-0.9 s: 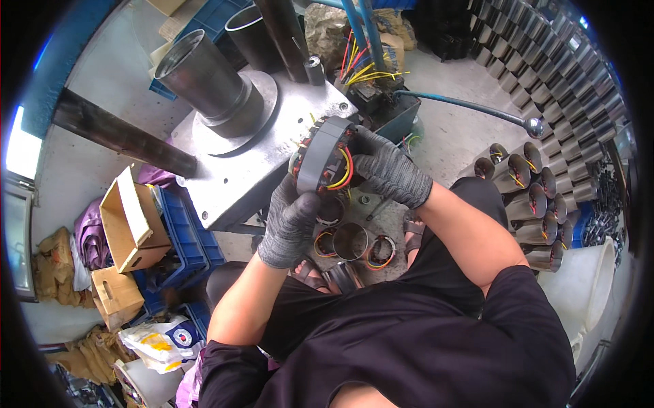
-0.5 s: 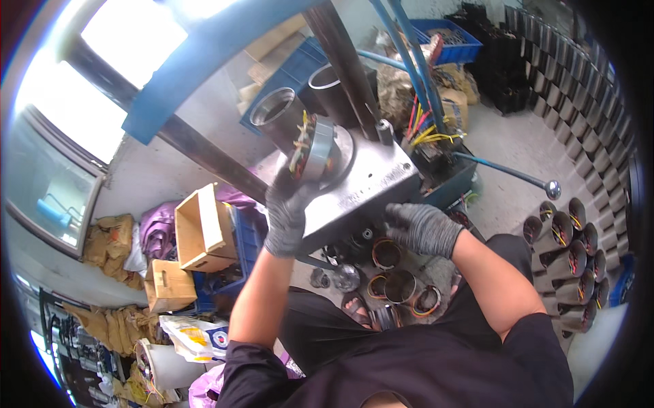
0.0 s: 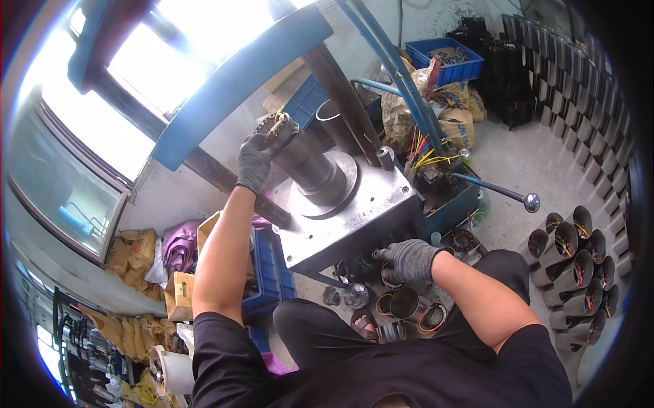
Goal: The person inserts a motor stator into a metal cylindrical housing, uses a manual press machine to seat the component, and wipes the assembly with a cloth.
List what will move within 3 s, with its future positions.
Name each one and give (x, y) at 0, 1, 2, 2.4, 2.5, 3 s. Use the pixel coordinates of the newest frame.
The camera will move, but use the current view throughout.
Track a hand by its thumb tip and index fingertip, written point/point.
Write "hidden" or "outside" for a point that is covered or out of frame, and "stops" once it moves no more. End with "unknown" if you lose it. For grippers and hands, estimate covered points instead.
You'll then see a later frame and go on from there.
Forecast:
metal cylindrical housing: (403, 302) (403, 302) (403, 302) (403, 302) (399, 305) (391, 290)
left hand: (281, 143)/(272, 137) (267, 143)/(251, 136) (325, 345)/(324, 343) (267, 251)/(273, 239) (323, 255)/(324, 245) (385, 305)/(383, 289)
right hand: (386, 275)/(383, 255) (402, 271)/(396, 249) (518, 210)/(518, 192) (427, 312)/(418, 299) (427, 314)/(419, 304) (412, 296)/(415, 290)

